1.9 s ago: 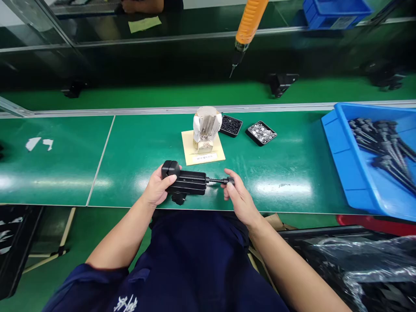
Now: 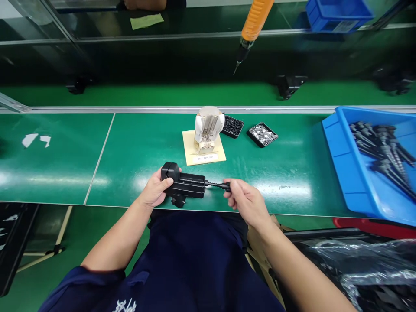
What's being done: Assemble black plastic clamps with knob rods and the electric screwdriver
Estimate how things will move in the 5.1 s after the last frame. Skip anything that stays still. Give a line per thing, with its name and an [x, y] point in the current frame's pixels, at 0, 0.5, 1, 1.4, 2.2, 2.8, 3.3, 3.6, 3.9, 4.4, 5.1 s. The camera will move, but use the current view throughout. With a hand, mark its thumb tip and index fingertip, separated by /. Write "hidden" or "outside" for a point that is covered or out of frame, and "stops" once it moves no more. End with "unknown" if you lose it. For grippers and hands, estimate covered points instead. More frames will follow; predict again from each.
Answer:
right hand: [230, 182]/[222, 181] [229, 182]/[224, 180] [228, 181]/[226, 183] [229, 177]/[220, 179] [223, 183]/[222, 179] [223, 183]/[222, 181] [226, 177]/[225, 188] [221, 182]/[221, 185] [220, 185]/[221, 178] stops

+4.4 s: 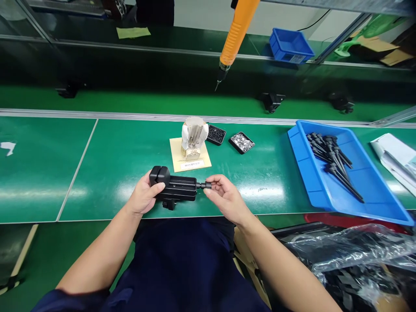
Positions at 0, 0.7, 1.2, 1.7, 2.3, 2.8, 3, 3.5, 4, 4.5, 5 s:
black knob rod: [205, 185] [203, 185] [200, 189] [203, 189] [205, 189] [203, 191] [204, 191] [202, 191] [204, 197] [204, 191] [202, 193]
left hand: [166, 183]/[165, 172] [166, 182]/[163, 175] [171, 186]/[165, 176] [173, 187]/[169, 177] [177, 187]/[170, 176] [174, 188]/[168, 178] [174, 189]/[168, 178] [174, 188]/[168, 178] [173, 193]/[167, 182] [174, 189]/[169, 181] [171, 190]/[167, 182]
right hand: [204, 187]/[206, 182] [204, 189]/[205, 179] [200, 192]/[199, 185] [202, 193]/[199, 186] [207, 177]/[207, 200] [204, 185]/[206, 198] [206, 178]/[207, 201] [207, 177]/[211, 201] [206, 193]/[211, 208] [205, 194]/[204, 197] [199, 196]/[200, 187]

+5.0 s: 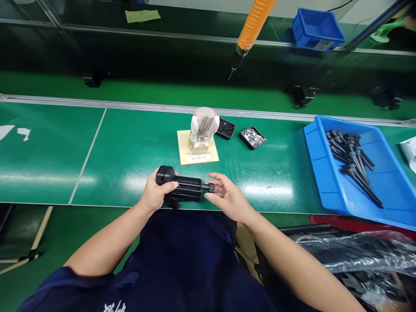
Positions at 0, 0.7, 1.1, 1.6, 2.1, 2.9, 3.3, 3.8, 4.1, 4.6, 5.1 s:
black plastic clamp: [179, 186] [178, 186] [174, 182] [174, 183] [177, 178] [183, 178] [195, 164] [185, 162] [177, 161] [171, 164] [195, 142]
black knob rod: [209, 187] [206, 186] [206, 182] [206, 183] [206, 170] [210, 167] [220, 148] [212, 140] [210, 138] [206, 141] hidden
left hand: [177, 182]/[173, 174] [177, 182]/[173, 173] [174, 187]/[167, 172] [175, 188]/[167, 173] [176, 170]/[171, 165] [177, 166]/[178, 165] [185, 157]/[188, 145] [170, 160]/[174, 146] [159, 159]/[165, 141] [150, 162]/[159, 143] [199, 124]/[194, 121]
right hand: [206, 190]/[207, 181] [208, 187]/[209, 186] [209, 185]/[207, 179] [209, 187]/[207, 180] [211, 175]/[209, 169] [196, 187]/[200, 173] [217, 154]/[209, 156] [212, 150]/[200, 153] [205, 153]/[195, 150] [200, 160]/[189, 145] [208, 140]/[199, 140]

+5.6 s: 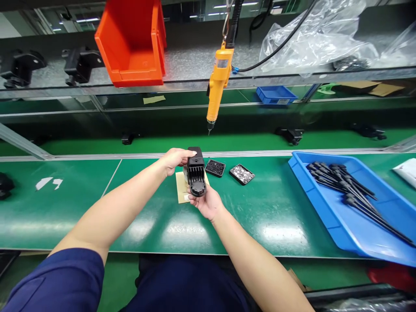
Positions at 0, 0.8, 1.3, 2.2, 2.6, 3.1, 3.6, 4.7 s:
black plastic clamp: [196, 172] [197, 172] [197, 170] [187, 201] [185, 201] [185, 200] [192, 200] [193, 198]
small silver washer: hidden hidden hidden hidden hidden [247, 173] [215, 164] [187, 172]
left hand: [198, 153]/[193, 158] [198, 152]/[190, 157] [196, 152]/[199, 157] [185, 175]/[194, 174] stops
right hand: [199, 179]/[191, 184] [188, 168]/[196, 160] [190, 168]/[199, 157] [247, 177]/[245, 176] [242, 176]/[243, 178] [245, 174]/[246, 173] [214, 164]/[217, 167] [182, 171]/[185, 166]

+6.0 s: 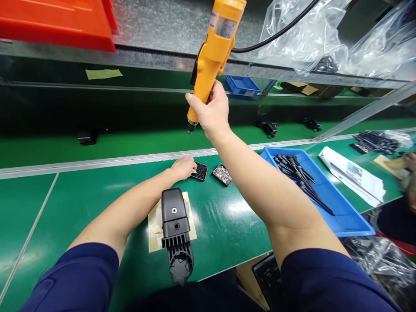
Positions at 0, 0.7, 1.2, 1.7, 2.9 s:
black plastic clamp: [176, 231] [176, 231] [176, 231] [176, 231] [168, 278]
orange electric screwdriver: [212, 61] [236, 69] [250, 93] hidden hidden
small black screw: hidden hidden hidden [164, 212] [173, 213]
left hand: [195, 172]/[194, 173] [198, 171]/[200, 169] [165, 162]/[160, 153] [165, 209]/[157, 181] [177, 219]/[171, 193]
right hand: [181, 90]/[195, 77] [206, 106]/[202, 98] [245, 118]/[217, 111] [204, 126]/[216, 102] unknown

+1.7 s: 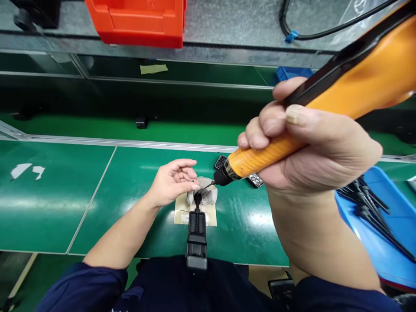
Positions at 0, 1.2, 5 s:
small black screw: [198, 189] [208, 190] hidden
left hand: [200, 187]/[195, 163] [210, 196]/[209, 173] unknown
right hand: [275, 104]/[287, 87] [302, 100]/[297, 94] [219, 201]/[222, 199]

